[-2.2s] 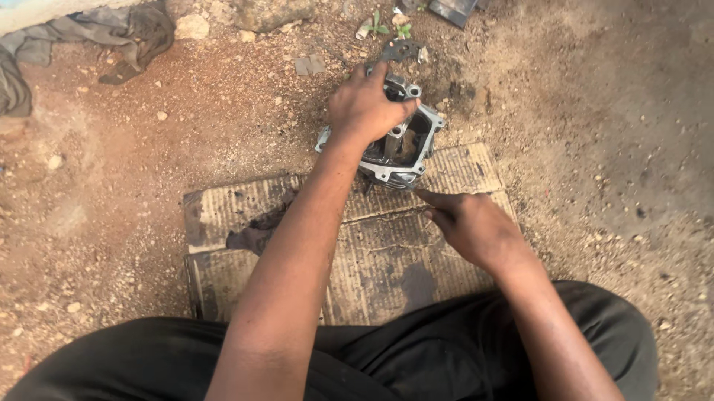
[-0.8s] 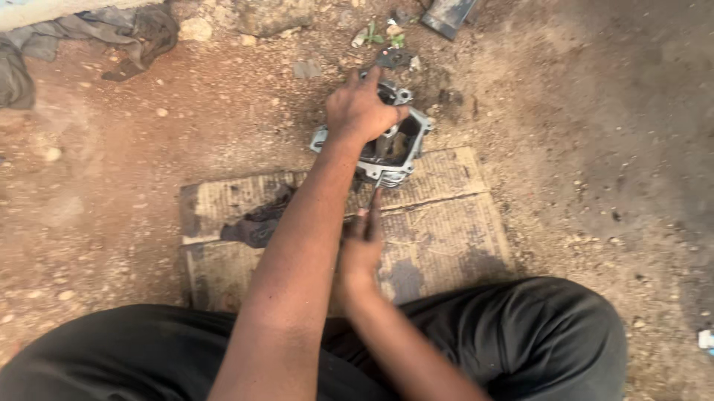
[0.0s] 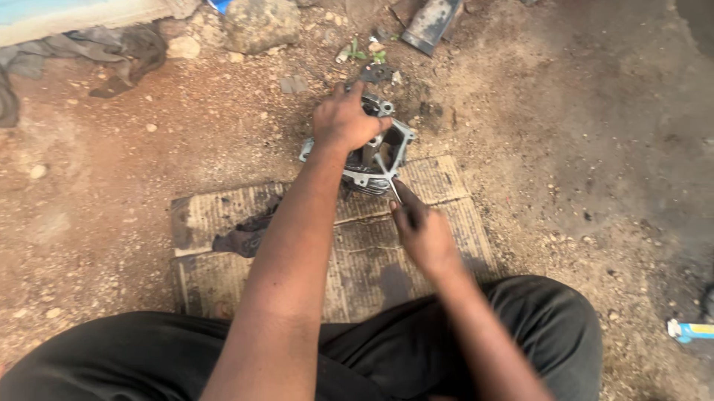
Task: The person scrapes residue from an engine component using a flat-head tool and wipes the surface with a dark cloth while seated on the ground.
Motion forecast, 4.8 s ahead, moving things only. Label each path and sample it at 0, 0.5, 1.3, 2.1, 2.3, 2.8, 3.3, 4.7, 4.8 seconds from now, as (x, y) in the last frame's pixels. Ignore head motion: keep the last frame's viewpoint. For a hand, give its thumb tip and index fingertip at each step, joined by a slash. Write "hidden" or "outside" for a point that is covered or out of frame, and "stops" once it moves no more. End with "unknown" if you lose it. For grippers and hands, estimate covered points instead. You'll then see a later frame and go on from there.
green-handled flat-head screwdriver: (399, 200) (405, 209) (412, 200) (410, 201) (406, 201) (408, 199) (408, 196) (388, 238) (420, 216)
dark oily wiping cloth: (245, 234) (245, 234) (245, 234) (245, 234) (245, 234) (245, 234) (245, 234) (355, 230) (299, 220)
left hand: (391, 124)/(358, 80) (393, 121)/(359, 77) (394, 120)/(359, 78) (393, 120)/(358, 78) (393, 121)/(358, 78) (392, 122)/(358, 78) (395, 119)/(359, 78) (344, 224)/(349, 209) (308, 224)/(306, 223)
right hand: (397, 205)/(399, 176) (418, 230)/(404, 201) (422, 221)/(412, 198) (420, 221)/(407, 198) (420, 220)/(408, 198) (424, 220)/(410, 197) (430, 222)/(408, 195) (402, 245)/(397, 232) (424, 227)/(420, 213)

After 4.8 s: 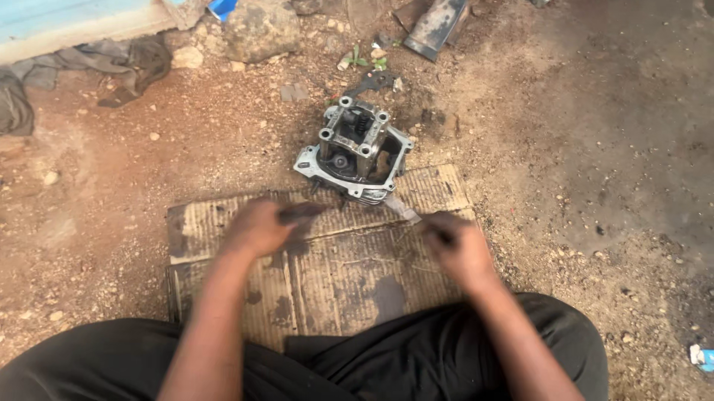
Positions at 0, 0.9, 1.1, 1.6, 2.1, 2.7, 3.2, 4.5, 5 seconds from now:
metal engine cylinder head: (356, 151) (356, 151) (363, 148) (365, 146) (361, 148) (362, 149) (361, 156) (360, 154) (368, 165)
green-handled flat-head screwdriver: (422, 222) (430, 214) (413, 224) (408, 229) (383, 234) (351, 225) (456, 178) (431, 203) (440, 204)
dark oily wiping cloth: (299, 221) (304, 256) stops
left hand: (309, 225)/(309, 224) (344, 198)/(328, 198) (346, 182)/(324, 136) (350, 200)/(328, 140) (347, 198)/(316, 132) (323, 197)/(333, 135) (329, 188)/(335, 135) (318, 183)/(318, 158) (327, 218)/(320, 148)
right hand: (426, 233)/(422, 219) (433, 234)/(427, 196) (417, 240)/(410, 213) (411, 233)/(404, 217) (381, 239)/(381, 219) (355, 217)/(376, 205) (447, 187)/(463, 161) (431, 209)/(430, 192) (440, 200)/(438, 187)

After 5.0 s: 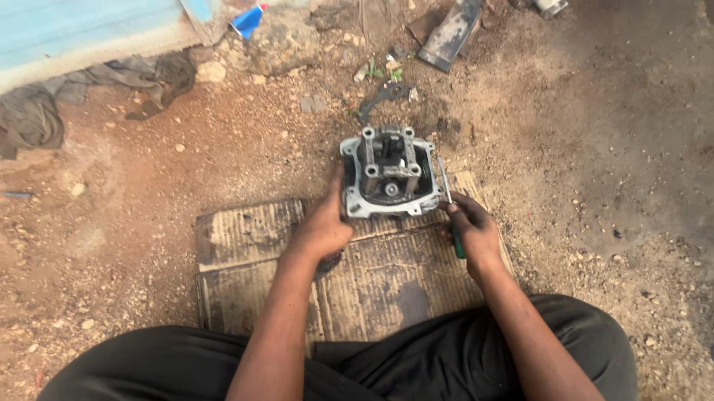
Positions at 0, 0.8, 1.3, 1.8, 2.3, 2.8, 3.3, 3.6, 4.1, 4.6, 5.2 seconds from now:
metal engine cylinder head: (389, 174) (403, 152) (403, 149) (406, 146) (407, 146) (407, 158) (384, 154) (375, 146) (325, 153) (322, 151) (322, 144)
green-handled flat-head screwdriver: (452, 212) (460, 184) (464, 179) (474, 176) (470, 188) (476, 195) (495, 192) (474, 192) (459, 205) (457, 211) (460, 201)
left hand: (346, 228)/(337, 160) (371, 188)/(368, 159) (355, 195)/(358, 147) (379, 189)/(373, 161) (377, 187)/(371, 158) (388, 191)/(376, 168) (365, 187)/(376, 143) (368, 182)/(359, 132) (320, 165)/(280, 126) (303, 145)/(256, 123) (310, 138)/(287, 131)
right hand: (452, 207)/(449, 195) (460, 183)/(457, 162) (464, 178)/(457, 159) (475, 178)/(476, 156) (470, 193)/(472, 171) (472, 206)/(479, 184) (497, 194)/(500, 179) (472, 205)/(479, 183) (458, 212)/(461, 199) (453, 219)/(460, 203) (422, 235)/(421, 217)

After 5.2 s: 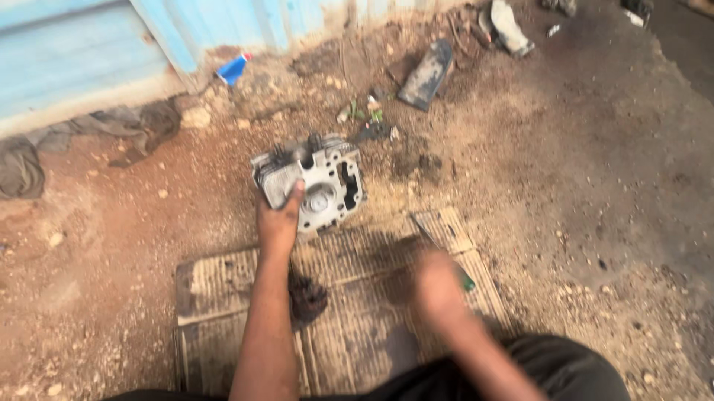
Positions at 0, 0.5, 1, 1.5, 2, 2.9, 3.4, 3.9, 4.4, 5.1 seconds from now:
metal engine cylinder head: (312, 187) (320, 182) (345, 207) (345, 216) (346, 224) (352, 213) (350, 216) (333, 215) (317, 221) (317, 216)
dark oily wiping cloth: (307, 299) (392, 231) (476, 196) (437, 224) (406, 252) (389, 257) (386, 263) (440, 257) (398, 215) (464, 296)
left hand: (301, 182)/(278, 175) (322, 195)/(308, 179) (325, 207)/(324, 206) (326, 217)/(324, 219) (332, 215)/(323, 218) (339, 201)/(329, 219) (330, 211)/(326, 212) (309, 209)/(311, 210) (292, 218)/(293, 223) (294, 216)/(289, 221)
right hand: (413, 276)/(411, 257) (390, 246)/(393, 231) (476, 202)/(486, 196) (417, 232)/(429, 221) (387, 260)/(395, 243) (390, 275)/(385, 258) (392, 282)/(389, 279) (435, 269)/(444, 262) (394, 220)/(388, 205) (456, 226)/(460, 217)

